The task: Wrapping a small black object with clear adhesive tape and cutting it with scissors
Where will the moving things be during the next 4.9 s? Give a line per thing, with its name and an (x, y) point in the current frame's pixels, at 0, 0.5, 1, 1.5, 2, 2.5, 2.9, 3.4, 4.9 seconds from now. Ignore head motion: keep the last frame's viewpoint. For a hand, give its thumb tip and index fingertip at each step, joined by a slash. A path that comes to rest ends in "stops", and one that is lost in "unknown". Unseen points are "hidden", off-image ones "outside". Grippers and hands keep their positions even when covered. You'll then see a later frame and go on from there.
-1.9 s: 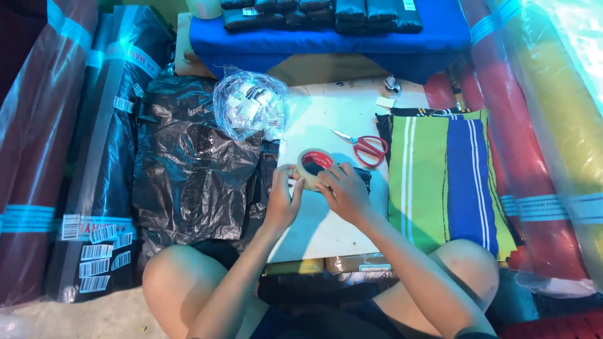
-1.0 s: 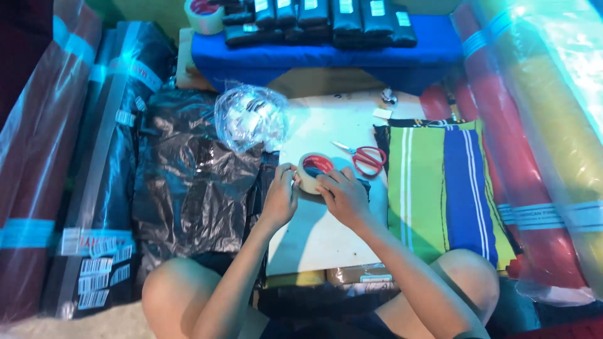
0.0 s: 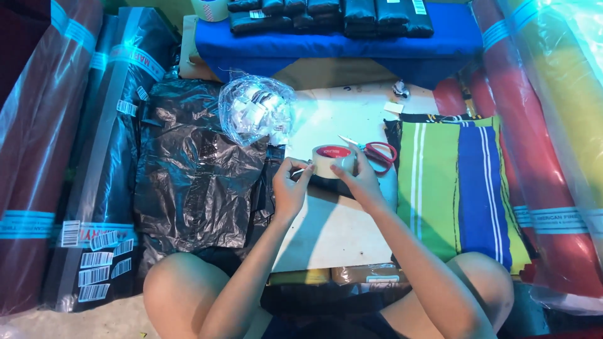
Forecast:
clear tape roll with red core: (333, 160) (337, 155) (340, 151) (324, 155) (318, 150) (305, 134) (305, 133) (319, 132) (321, 142)
red-handled scissors: (372, 153) (372, 153) (372, 153) (372, 153) (362, 150) (356, 161) (335, 188) (330, 183) (324, 178)
left hand: (311, 167)/(307, 169) (313, 165)/(313, 161) (318, 168)/(321, 166) (313, 165)/(300, 164) (308, 160)/(292, 162) (296, 150)/(291, 151) (279, 142)/(284, 147) (289, 143)/(295, 147) (296, 151)/(300, 153)
right hand: (329, 164)/(347, 144) (322, 169)/(351, 138) (337, 161)/(353, 136) (343, 149)/(346, 143) (375, 159)/(372, 146) (359, 158)/(357, 150) (335, 189)/(330, 192) (331, 185)/(324, 186) (324, 171)/(316, 178)

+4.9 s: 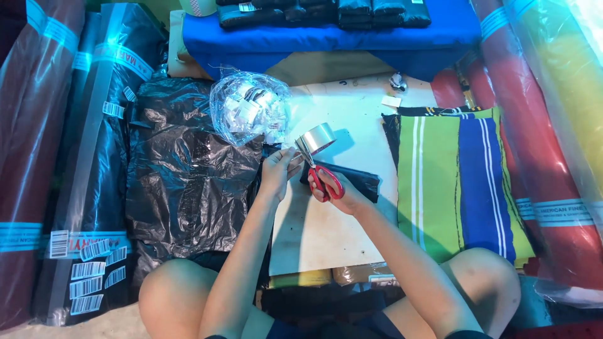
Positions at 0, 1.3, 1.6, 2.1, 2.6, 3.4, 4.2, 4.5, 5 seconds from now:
red-handled scissors: (319, 176) (320, 175) (336, 167) (358, 156) (346, 139) stops
small black plastic-wrapped package: (347, 181) (347, 181) (347, 181) (347, 181) (347, 181) (347, 181) (332, 182) (319, 174) (318, 164)
left hand: (291, 149)/(296, 151) (293, 152)/(294, 152) (293, 153)/(293, 155) (297, 155)/(295, 153) (319, 164)/(321, 159) (299, 158)/(286, 156) (313, 173)/(299, 166) (304, 158)/(296, 155) (331, 169)/(314, 154)
right hand: (320, 169)/(312, 176) (320, 171)/(315, 177) (330, 162)/(328, 169) (364, 161)/(365, 150) (349, 152)/(343, 150) (337, 166)/(337, 168) (338, 168)/(336, 163) (341, 155)/(340, 121) (344, 156)/(351, 140)

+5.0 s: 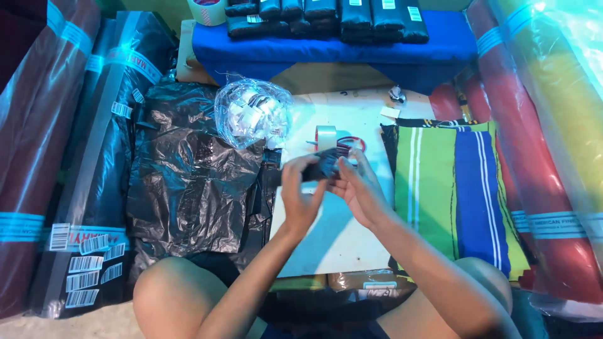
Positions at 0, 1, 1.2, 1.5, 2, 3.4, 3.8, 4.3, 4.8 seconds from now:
small black plastic-wrapped package: (320, 166) (318, 205) (321, 207) (325, 205) (325, 205) (305, 171) (308, 172) (328, 190) (346, 191)
left hand: (331, 174)/(315, 158) (314, 175)/(314, 178) (312, 175)/(311, 177) (315, 175)/(314, 176) (316, 171)/(311, 178) (275, 150)/(267, 140) (281, 151)/(285, 147) (306, 161)/(313, 154) (316, 161)/(322, 155)
right hand: (344, 161)/(351, 146) (321, 169)/(348, 152) (320, 173)/(349, 152) (322, 172)/(352, 154) (324, 177)/(351, 154) (314, 185)/(334, 142) (315, 187)/(335, 143) (329, 164)/(334, 159) (328, 165)/(355, 131)

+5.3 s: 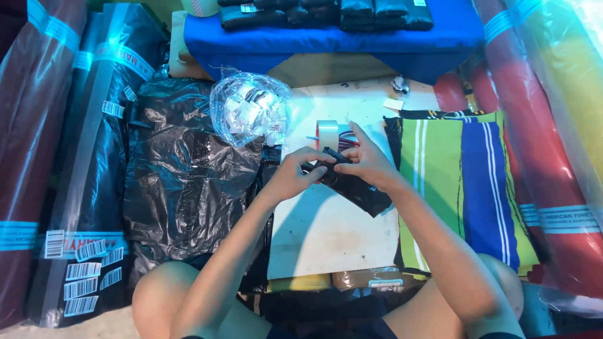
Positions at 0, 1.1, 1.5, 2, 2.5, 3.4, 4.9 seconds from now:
small black plastic-wrapped package: (351, 184) (324, 151) (325, 154) (322, 153) (322, 162) (336, 193) (336, 193)
left hand: (323, 165)/(332, 159) (303, 149)/(309, 138) (307, 154)/(313, 142) (308, 153)/(314, 142) (306, 159)/(314, 150) (312, 165)/(322, 154) (311, 169)/(319, 157)
right hand: (333, 168)/(347, 126) (328, 151)/(326, 153) (328, 153)/(328, 155) (324, 153)/(325, 154) (318, 159)/(333, 131) (328, 155)/(321, 165) (315, 186)/(315, 160)

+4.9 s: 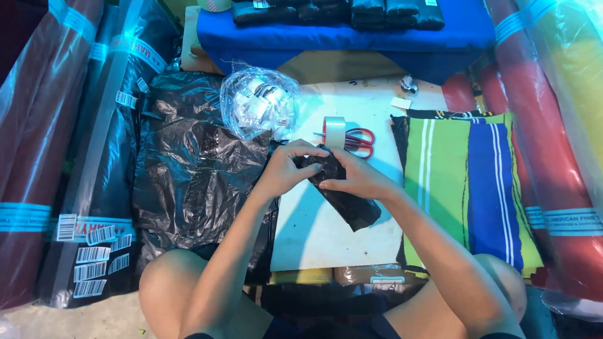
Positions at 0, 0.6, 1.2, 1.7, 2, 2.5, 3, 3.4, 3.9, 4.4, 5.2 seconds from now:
small black plastic-wrapped package: (342, 191) (338, 192) (344, 203) (342, 206) (345, 207) (342, 194) (344, 193) (334, 141) (358, 158) (322, 190) (315, 201)
left hand: (318, 166)/(326, 154) (316, 161)/(326, 149) (329, 172)/(334, 153) (325, 175)/(335, 158) (317, 174)/(329, 155) (320, 166)/(319, 144) (326, 172)/(319, 138) (290, 142)/(285, 122) (337, 189)/(330, 167) (312, 168)/(315, 165) (312, 174)/(310, 171)
right hand: (321, 184)/(322, 158) (329, 170)/(322, 156) (341, 165)/(338, 173) (336, 166)/(333, 176) (338, 169)/(332, 180) (332, 179)/(335, 190) (336, 165)/(335, 179) (385, 131)/(365, 141) (361, 143)/(352, 141) (330, 171)/(331, 183) (344, 151)/(354, 142)

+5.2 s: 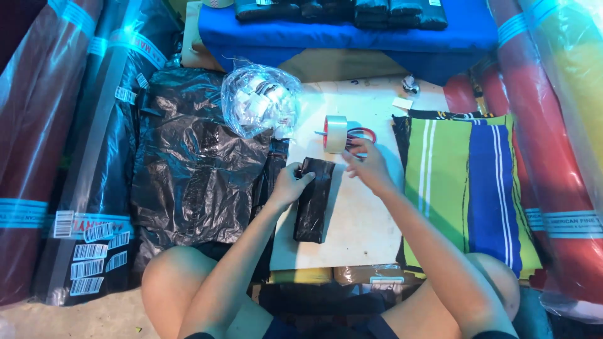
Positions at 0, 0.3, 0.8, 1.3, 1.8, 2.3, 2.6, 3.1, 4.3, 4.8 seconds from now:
clear tape roll with red core: (335, 134) (328, 118) (325, 112) stops
red-handled scissors: (356, 137) (356, 132) (353, 123) stops
left hand: (311, 174)/(309, 170) (313, 179)/(304, 168) (315, 172)/(306, 162) (314, 166)/(314, 166) (307, 166)/(317, 168) (314, 174)/(310, 164) (320, 174)/(320, 170) (324, 168)/(323, 178) (315, 171)/(306, 155) (308, 171)/(303, 166)
right hand: (344, 151)/(354, 142) (336, 135)/(334, 129) (345, 138)/(346, 135) (334, 160)/(331, 164) (329, 167)/(329, 166) (329, 168)/(336, 166) (329, 169)/(335, 167) (334, 169)/(338, 164) (330, 172)/(324, 171) (325, 176)/(321, 176)

